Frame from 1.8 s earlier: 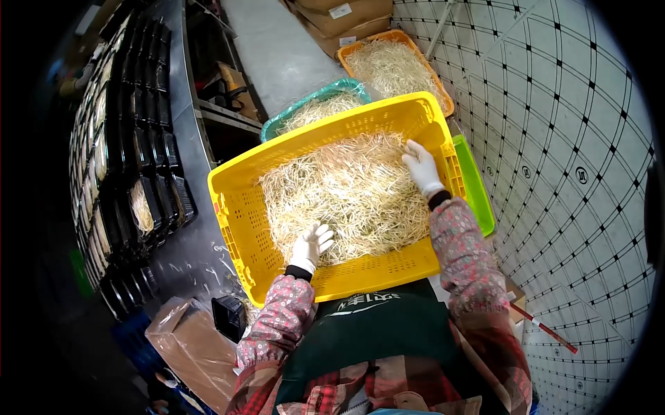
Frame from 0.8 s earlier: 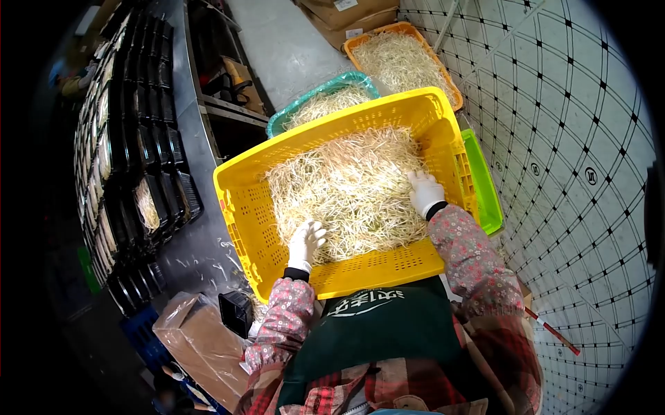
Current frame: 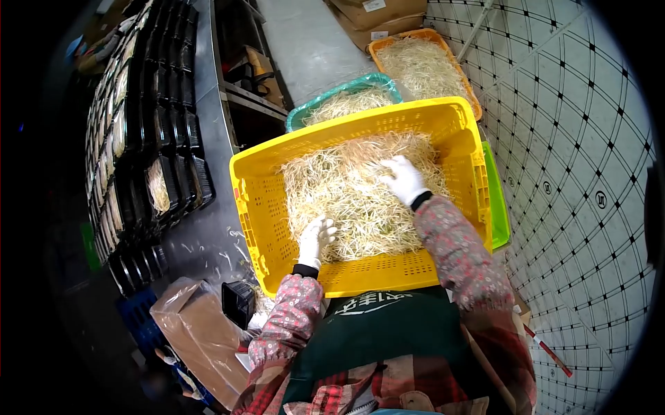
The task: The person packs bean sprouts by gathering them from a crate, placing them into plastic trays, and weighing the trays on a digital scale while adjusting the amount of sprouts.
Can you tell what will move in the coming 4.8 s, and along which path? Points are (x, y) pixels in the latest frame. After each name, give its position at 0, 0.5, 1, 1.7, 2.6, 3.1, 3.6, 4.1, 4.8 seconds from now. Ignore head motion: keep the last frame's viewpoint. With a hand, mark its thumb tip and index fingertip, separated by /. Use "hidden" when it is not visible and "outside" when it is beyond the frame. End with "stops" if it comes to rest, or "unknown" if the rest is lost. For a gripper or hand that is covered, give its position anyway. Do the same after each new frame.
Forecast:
left hand: (316, 222)/(323, 216) (314, 222)/(320, 217) (329, 214)/(334, 209) (315, 222)/(321, 215) (370, 203)/(377, 184) (313, 222)/(308, 208) (295, 236)/(292, 233) (342, 246)/(345, 223) (315, 215)/(305, 193)
right hand: (379, 178)/(384, 163) (401, 157)/(399, 149) (348, 108)/(344, 89) (370, 146)/(362, 143) (403, 233)/(403, 199) (413, 185)/(423, 164) (376, 188)/(387, 162) (378, 180)/(384, 152) (353, 184)/(348, 160)

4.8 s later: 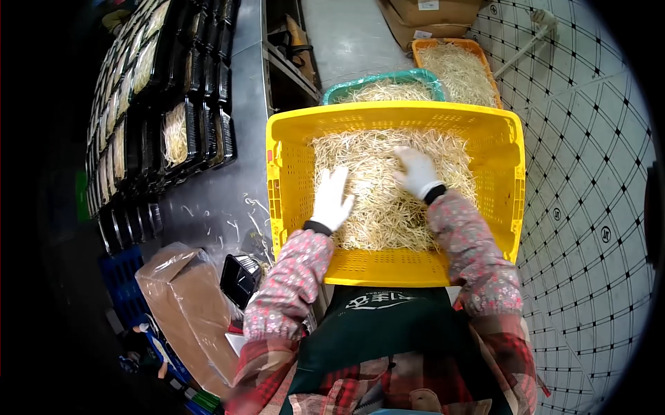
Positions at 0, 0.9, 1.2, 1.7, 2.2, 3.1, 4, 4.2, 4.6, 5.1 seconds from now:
bunch of bean sprouts: hidden (367, 215) (372, 201) (374, 204) (384, 198) (386, 206) (390, 199) (393, 177) (381, 176) (371, 182)
left hand: (352, 195)/(347, 170) (358, 245)/(349, 197) (363, 219)/(350, 204) (357, 227)/(356, 191) (375, 213)/(362, 183) (374, 255)/(392, 210) (371, 207)/(381, 180) (369, 202)/(386, 174) (332, 218)/(327, 199) (212, 290)/(200, 287)
right hand: (396, 172)/(395, 146) (386, 239)/(382, 195) (394, 205)/(387, 191) (393, 200)/(386, 157) (403, 213)/(401, 184) (395, 249)/(399, 198) (444, 163)/(441, 151) (404, 178)/(408, 152) (378, 184)/(395, 151) (382, 200)/(391, 150)

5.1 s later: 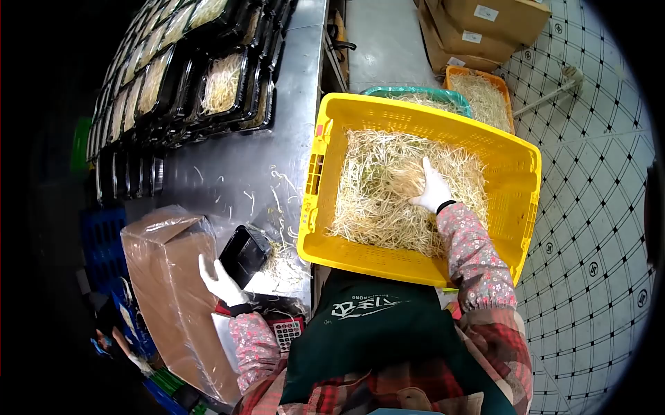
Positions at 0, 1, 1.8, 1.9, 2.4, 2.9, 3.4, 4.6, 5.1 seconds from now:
black plastic tray: (243, 255) (225, 285) (225, 358) (224, 365) (219, 378) (224, 362) (228, 355) stops
bunch of bean sprouts: (405, 182) (302, 231) (226, 364) (223, 369) (218, 378) (220, 365) stops
left hand: (216, 261)/(202, 255) (220, 297)/(199, 295) (231, 361)/(215, 358) (231, 363)/(216, 360) (200, 383)/(188, 380) (219, 367)/(211, 357) (228, 380)/(212, 375) (229, 354)/(213, 347) (213, 391)/(207, 385)
right hand: (411, 201)/(428, 156) (331, 236)/(314, 196) (240, 359)/(220, 356) (237, 369)/(210, 362) (210, 350)/(173, 342) (214, 337)/(212, 331) (213, 368)/(208, 362) (171, 283)/(153, 267) (172, 277)/(169, 272)

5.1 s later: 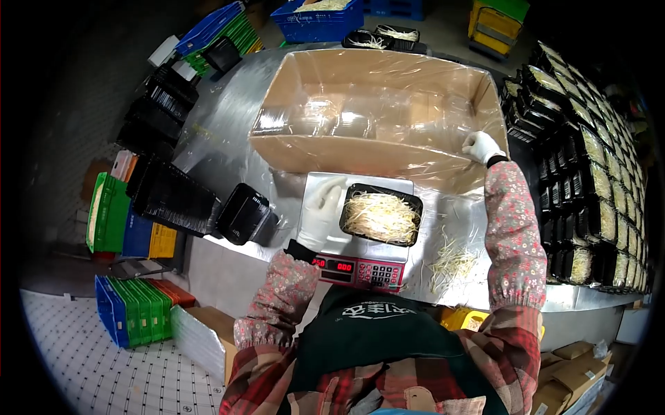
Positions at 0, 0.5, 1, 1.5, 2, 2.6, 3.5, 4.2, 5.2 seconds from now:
black plastic tray: (381, 215) (381, 215) (381, 215) (381, 215) (383, 215) (383, 217) (528, 285) (591, 261) (591, 261)
black plastic tray: (242, 214) (242, 214) (242, 214) (242, 214) (242, 214) (242, 214) (242, 214) (242, 214) (453, 228)
clear plastic lid: hidden (453, 132) (458, 141) (378, 223) (383, 214) (383, 216) (530, 286) (593, 261) (593, 261)
bunch of bean sprouts: (381, 215) (381, 215) (381, 215) (381, 215) (382, 217) (383, 217) (529, 287) (593, 261) (593, 261)
left hand: (337, 189)/(344, 180) (335, 234)/(332, 217) (366, 231)/(359, 174) (329, 192)/(337, 168) (351, 189)/(347, 179) (347, 225)/(345, 219) (476, 265)/(481, 246) (244, 210)/(223, 208) (429, 247)/(435, 242)
right hand: (464, 152)/(466, 146) (465, 151)/(465, 150) (480, 163)/(483, 156) (422, 260)/(407, 245) (414, 201)/(419, 195) (412, 237)/(418, 238) (541, 296)/(546, 293) (551, 291)/(551, 290) (451, 304)/(461, 297)

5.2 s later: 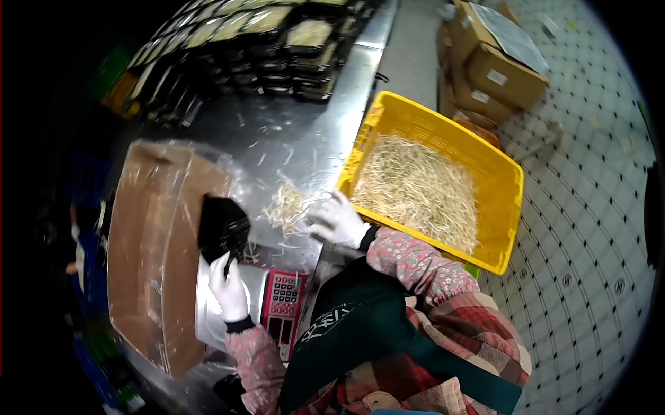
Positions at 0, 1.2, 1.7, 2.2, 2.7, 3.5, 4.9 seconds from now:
black plastic tray: (223, 228) (266, 190) stops
bunch of bean sprouts: hidden hidden (469, 180) (460, 182) (458, 155) (420, 180) (400, 174)
left hand: (233, 261)/(228, 254) (385, 207)/(391, 189) (398, 190)/(388, 170) (402, 213)/(403, 197) (399, 169)/(393, 169) (410, 165)/(410, 167) (403, 188)/(399, 188)
right hand: (315, 228)/(309, 214) (410, 212)/(404, 201) (458, 179)/(466, 178) (451, 191)/(461, 176) (456, 171)/(459, 160) (426, 172)/(423, 163) (422, 162)/(426, 153)

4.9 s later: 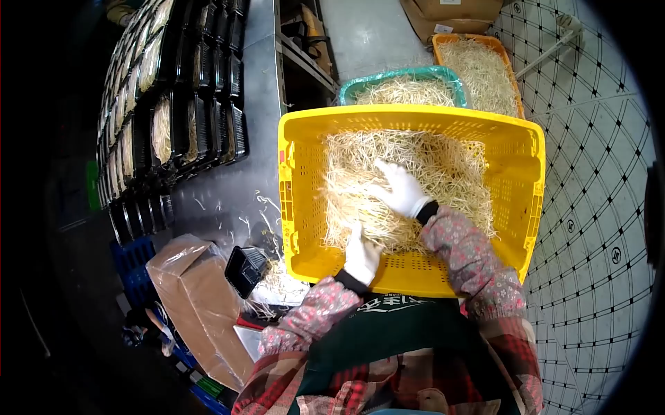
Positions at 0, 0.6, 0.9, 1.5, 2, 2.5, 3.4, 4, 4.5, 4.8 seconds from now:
bunch of bean sprouts: (359, 202) (366, 187) (371, 223) (366, 212) (420, 168) (411, 191) (396, 188) (375, 225) (388, 198) (385, 191)
left hand: (364, 225)/(365, 217) (364, 186)/(355, 173) (366, 246)/(361, 201) (348, 231)/(351, 193) (356, 237)/(372, 216) (394, 214)/(402, 157) (361, 210)/(344, 187) (361, 216)/(358, 208) (226, 296)/(219, 301) (236, 290)/(246, 289)
right hand: (374, 186)/(381, 160) (370, 190)/(375, 167) (389, 246)/(380, 203) (389, 225)/(372, 189) (431, 174)/(429, 151) (422, 221)/(426, 167) (420, 182)/(419, 151) (384, 236)/(385, 193) (389, 226)/(401, 175) (401, 203)/(402, 165)

